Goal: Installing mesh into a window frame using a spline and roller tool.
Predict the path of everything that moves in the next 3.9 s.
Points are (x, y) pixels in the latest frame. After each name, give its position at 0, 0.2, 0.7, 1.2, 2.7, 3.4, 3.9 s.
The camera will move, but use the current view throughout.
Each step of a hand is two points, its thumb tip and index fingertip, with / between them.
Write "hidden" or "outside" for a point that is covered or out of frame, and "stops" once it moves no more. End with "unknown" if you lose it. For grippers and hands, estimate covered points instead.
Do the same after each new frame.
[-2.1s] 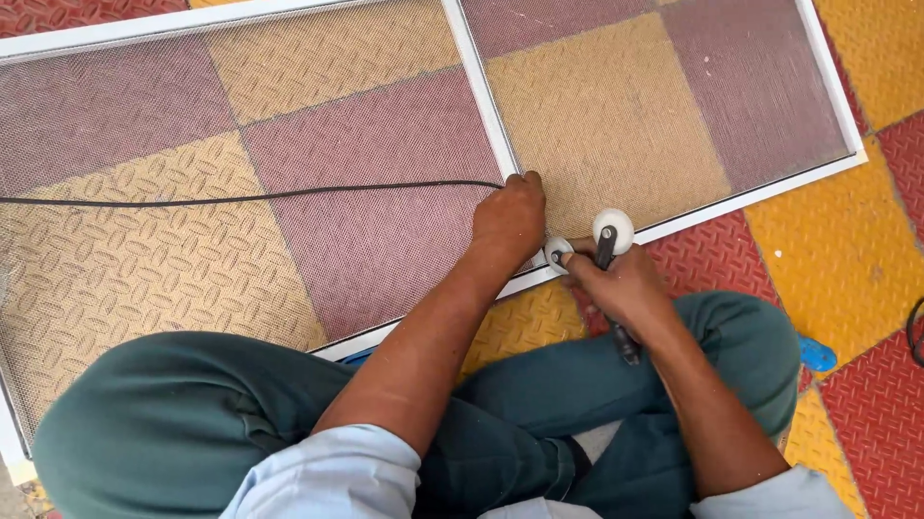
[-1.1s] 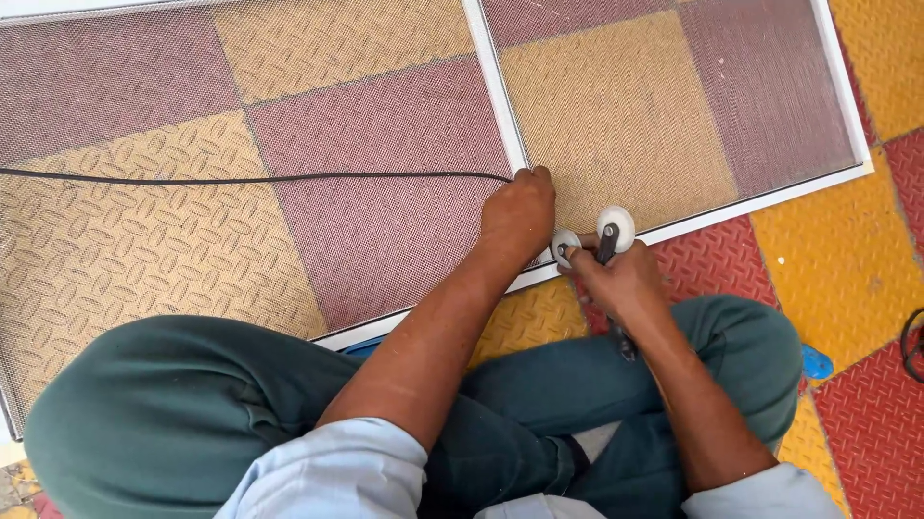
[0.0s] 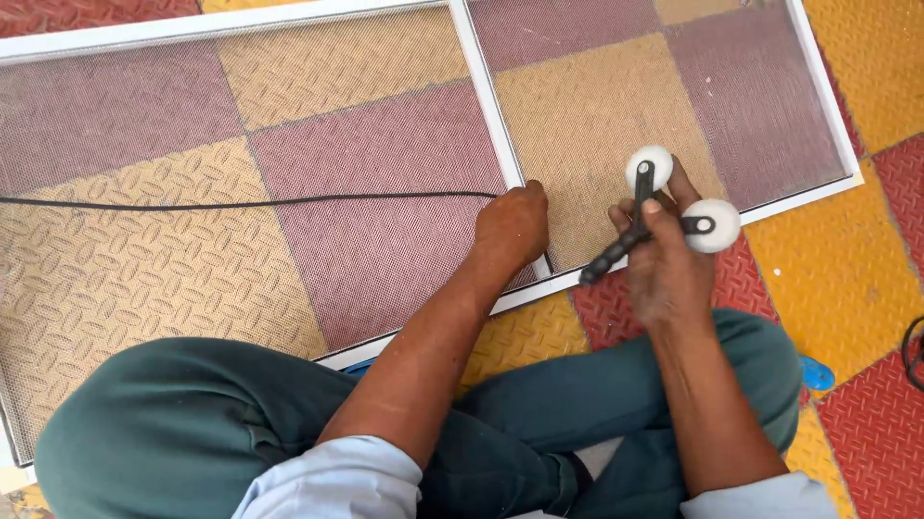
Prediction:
black spline roller with two white wheels: (647, 228) (653, 210) (644, 281) (618, 295) (604, 253) (613, 290) (619, 300)
left hand: (535, 217)/(530, 200) (595, 252)/(570, 222) (580, 234)/(593, 223) (549, 235)/(544, 242) (547, 217)/(552, 220) (553, 226)/(561, 220) (550, 228)/(555, 223)
right hand: (650, 205)/(659, 163) (711, 200)/(689, 149) (627, 269)/(612, 240) (599, 291)/(590, 272) (582, 260)/(574, 255) (592, 288)/(584, 269) (598, 296)/(593, 277)

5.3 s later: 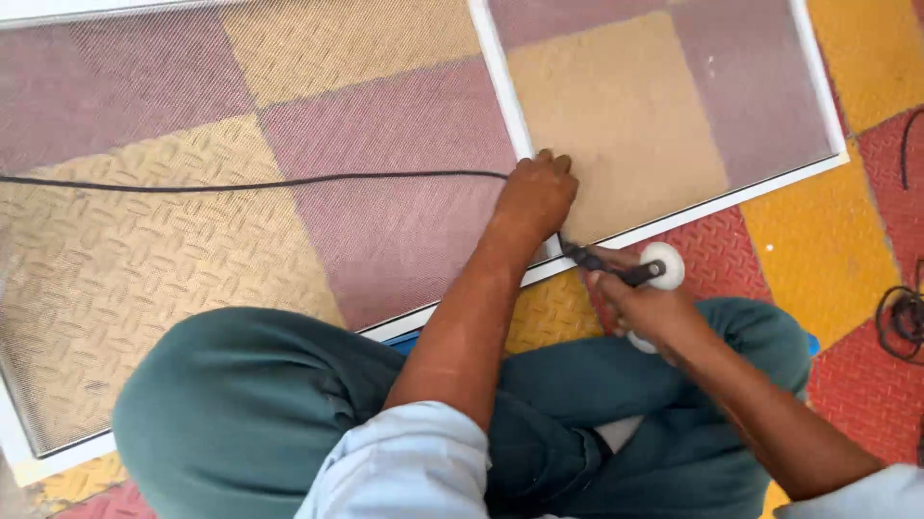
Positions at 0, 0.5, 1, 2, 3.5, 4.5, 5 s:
black spline roller with two white wheels: (614, 275) (622, 268) (623, 231) (631, 284) (598, 267) (602, 267) (598, 259)
long black rubber spline cord: (284, 183) (274, 178) (274, 173) (278, 173) (267, 168) (286, 147) (275, 156)
left hand: (560, 194)/(561, 195) (542, 194)/(550, 193) (545, 217)/(548, 194) (539, 204)/(542, 190) (508, 164)/(475, 174) (572, 191)/(569, 143) (544, 174)/(541, 143)
right hand: (592, 279)/(580, 260) (596, 273)/(587, 260) (635, 230)/(651, 201) (603, 264)/(591, 249) (572, 253)/(576, 245) (573, 251)/(576, 244) (568, 244)/(572, 243)

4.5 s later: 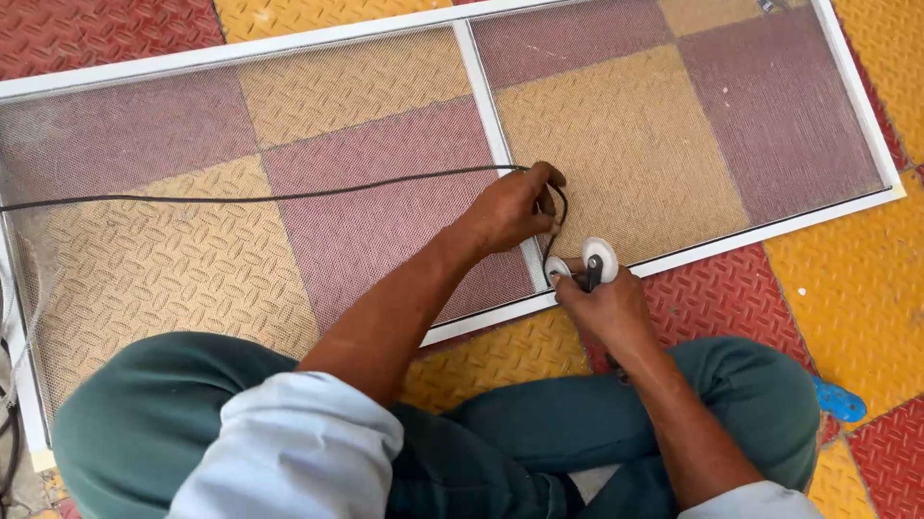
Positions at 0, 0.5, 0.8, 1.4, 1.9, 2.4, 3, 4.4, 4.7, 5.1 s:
black spline roller with two white wheels: (592, 297) (589, 288) (600, 280) (597, 288) (588, 278) (586, 278) (597, 300) (589, 291) (593, 281) (584, 272)
long black rubber spline cord: (282, 198) (280, 204) (287, 205) (290, 210) (286, 211) (292, 205) (298, 206) (310, 211) (309, 219) (306, 220)
left hand: (555, 222)/(551, 174) (533, 205)/(527, 176) (544, 255)/(542, 212) (537, 245)/(534, 218) (536, 246)/(536, 223) (533, 238)/(530, 211) (533, 240)/(532, 210) stops
right hand: (559, 281)/(566, 273) (557, 274)/(564, 272) (559, 270)/(564, 267) (557, 275)/(564, 273) (549, 268)/(562, 266) (548, 267)/(558, 265) (558, 282)/(557, 274) (549, 280)/(562, 278) (549, 272)/(563, 270) (547, 266)/(561, 265)

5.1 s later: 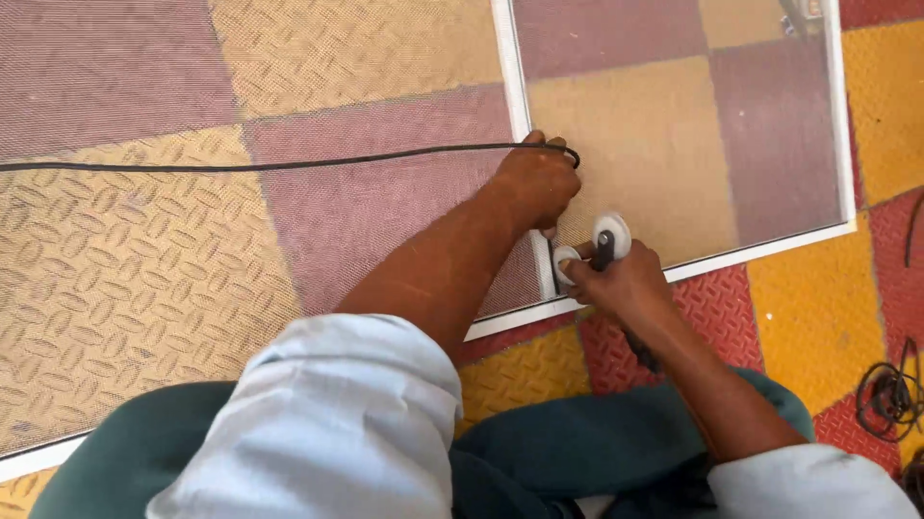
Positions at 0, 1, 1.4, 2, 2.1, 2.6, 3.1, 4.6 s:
black spline roller with two white wheels: (603, 277) (601, 257) (568, 233) (544, 232) (546, 232) (628, 276) (625, 282) (608, 284)
long black rubber spline cord: (292, 166) (286, 163) (246, 120) (247, 144) (242, 152) (268, 146) (320, 156) (331, 167)
left hand: (544, 236)/(552, 206) (547, 229)/(557, 198) (545, 223)/(554, 188) (548, 233)/(558, 197) (546, 232)/(556, 196) (544, 228)/(556, 193) (555, 221)/(559, 194) (544, 216)/(555, 196)
right hand: (567, 264)/(577, 265) (568, 249)/(581, 249) (545, 239)/(563, 240) (521, 255)/(546, 250) (531, 255)/(552, 251) (593, 262)/(591, 238) (592, 252)/(589, 239) (573, 259)/(572, 253)

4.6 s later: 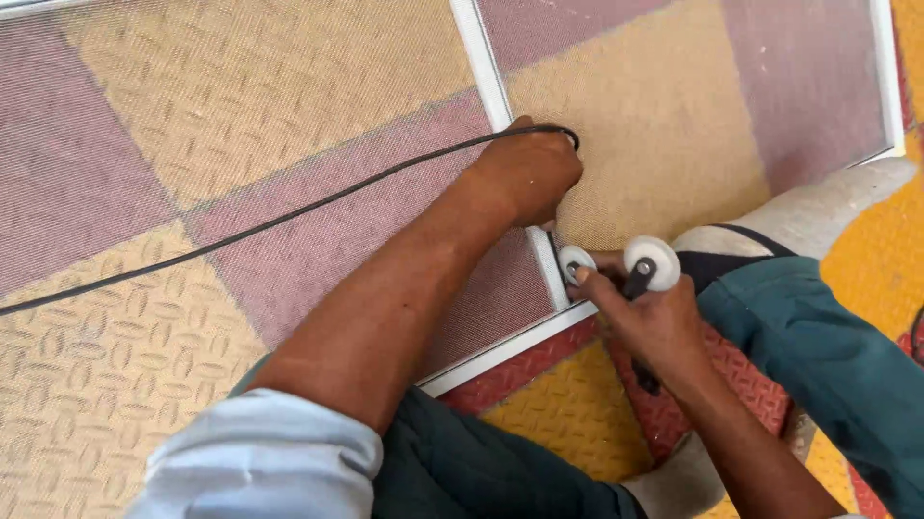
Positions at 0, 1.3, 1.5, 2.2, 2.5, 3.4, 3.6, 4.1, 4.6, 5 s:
black spline roller with two white wheels: (628, 300) (610, 274) (617, 276) (611, 260) (608, 262) (611, 254) (589, 219) (589, 214) (594, 221) (589, 197)
long black rubber spline cord: (292, 215) (294, 208) (288, 217) (280, 217) (273, 188) (264, 156) (259, 149) (258, 176) (233, 164) (222, 176)
left hand: (543, 222)/(552, 196) (535, 209)/(548, 190) (536, 203)/(549, 187) (538, 198)/(546, 181) (539, 184)/(539, 163) (524, 145)/(523, 117) (516, 135)/(523, 112) (527, 144)/(520, 116) (519, 128)/(514, 100) (514, 93)/(516, 76)
right hand: (584, 277)/(582, 265) (566, 260)/(578, 258) (567, 257)/(579, 256) (565, 243)/(577, 245) (565, 247)/(576, 249) (561, 228)/(580, 237) (552, 211)/(580, 220) (555, 206)/(577, 210) (552, 200)/(574, 204) (543, 179)/(563, 190)

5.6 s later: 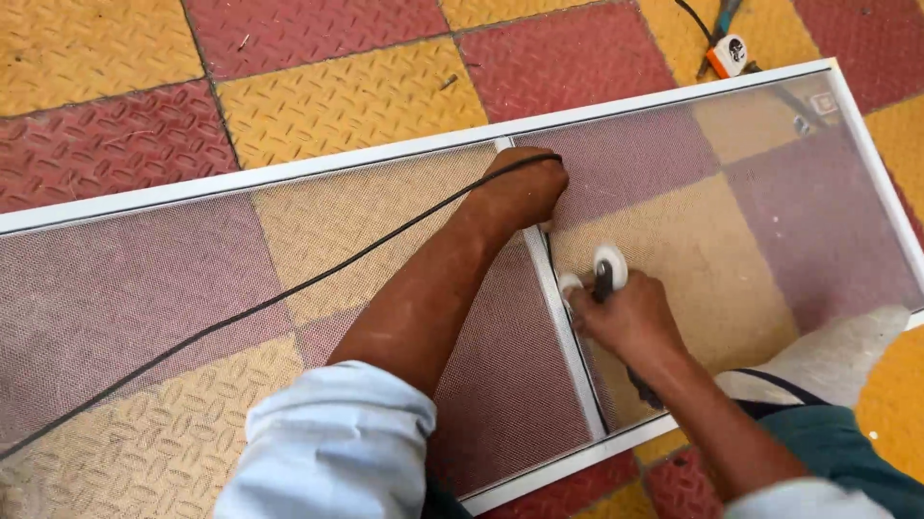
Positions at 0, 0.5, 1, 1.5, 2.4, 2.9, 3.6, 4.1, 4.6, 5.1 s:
black spline roller with two white wheels: (603, 301) (576, 273) (610, 262) (598, 284) (579, 259) (589, 242) (573, 202) (562, 174) (561, 160) (555, 140)
long black rubber spline cord: (303, 285) (293, 270) (299, 267) (308, 236) (296, 208) (293, 209) (285, 217) (281, 214) (277, 230) (281, 225)
left hand: (527, 207)/(535, 199) (525, 210)/(533, 189) (521, 207)/(530, 185) (524, 202)/(524, 182) (512, 165)/(511, 139) (512, 150)/(504, 125) (506, 143)/(495, 124) (508, 133)/(492, 118) (507, 126)/(491, 106) (513, 116)/(489, 104)
right hand: (560, 283)/(578, 292) (551, 264)/(564, 271) (571, 253)/(576, 253) (561, 264)/(567, 265) (549, 250)/(566, 258) (550, 230)/(565, 239) (536, 194)/(554, 200) (529, 171)/(551, 179) (524, 155)/(541, 160) (521, 136)/(539, 141)

